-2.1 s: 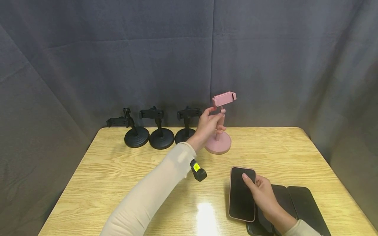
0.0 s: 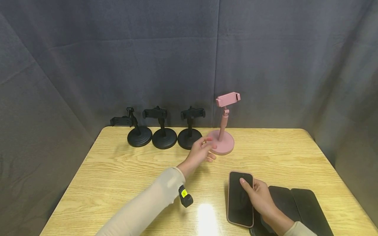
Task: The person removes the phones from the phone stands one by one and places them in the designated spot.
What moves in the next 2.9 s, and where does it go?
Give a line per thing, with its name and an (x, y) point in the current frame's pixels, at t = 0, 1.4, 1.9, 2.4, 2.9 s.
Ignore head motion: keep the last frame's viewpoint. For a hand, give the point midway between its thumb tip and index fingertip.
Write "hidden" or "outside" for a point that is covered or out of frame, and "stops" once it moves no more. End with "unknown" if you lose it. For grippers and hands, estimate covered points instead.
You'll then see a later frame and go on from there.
smartphone in a pink case: (240, 199) (237, 203) (236, 203) (236, 204) (234, 206)
left hand: (212, 140) (213, 152) stops

